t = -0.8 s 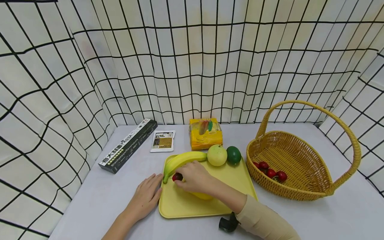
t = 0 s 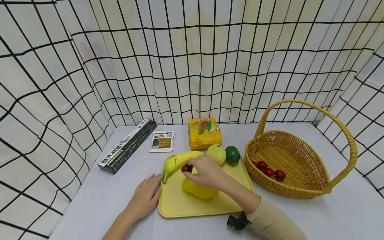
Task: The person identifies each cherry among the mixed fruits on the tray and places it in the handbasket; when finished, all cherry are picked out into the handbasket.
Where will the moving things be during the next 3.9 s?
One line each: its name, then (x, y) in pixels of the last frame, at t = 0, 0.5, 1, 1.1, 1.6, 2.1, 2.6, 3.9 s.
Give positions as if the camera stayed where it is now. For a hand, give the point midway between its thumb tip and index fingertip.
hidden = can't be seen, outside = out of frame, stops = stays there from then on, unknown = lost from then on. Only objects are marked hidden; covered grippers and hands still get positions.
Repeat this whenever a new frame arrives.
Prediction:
dark red cherry: (187, 169) (203, 162) (221, 155) (225, 154) (248, 152) (263, 155) (266, 164) (270, 168)
right hand: (178, 171) (193, 163) (211, 156) (215, 154) (238, 154) (253, 156) (256, 166) (257, 170)

